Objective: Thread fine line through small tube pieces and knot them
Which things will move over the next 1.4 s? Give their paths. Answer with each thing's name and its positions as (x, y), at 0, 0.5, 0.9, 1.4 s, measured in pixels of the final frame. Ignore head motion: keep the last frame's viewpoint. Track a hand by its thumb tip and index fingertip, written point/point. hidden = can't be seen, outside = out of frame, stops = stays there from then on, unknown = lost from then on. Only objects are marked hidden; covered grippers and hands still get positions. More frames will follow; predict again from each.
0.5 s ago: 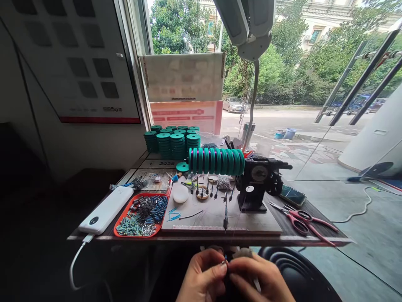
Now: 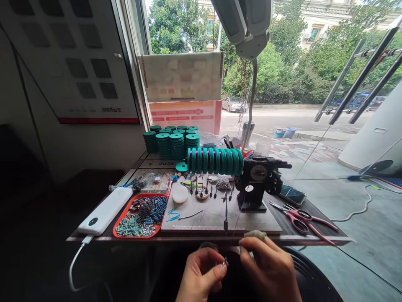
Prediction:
fine line with small dark tube pieces: (225, 261) (227, 258) (227, 251) (210, 244)
left hand: (230, 267)/(224, 267) (228, 253)/(226, 259) (228, 250)/(226, 262) (211, 241)/(210, 248)
right hand: (240, 248)/(236, 251) (236, 261)/(232, 258) (243, 254)/(235, 248) (222, 253)/(211, 248)

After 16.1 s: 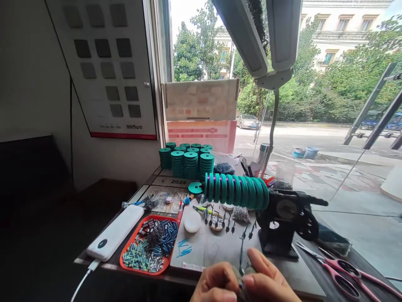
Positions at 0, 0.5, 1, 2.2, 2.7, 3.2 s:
fine line with small dark tube pieces: (242, 273) (252, 260) (258, 252) (237, 264) stops
thin wire with black stopper beads: hidden hidden (203, 268) (200, 252) stops

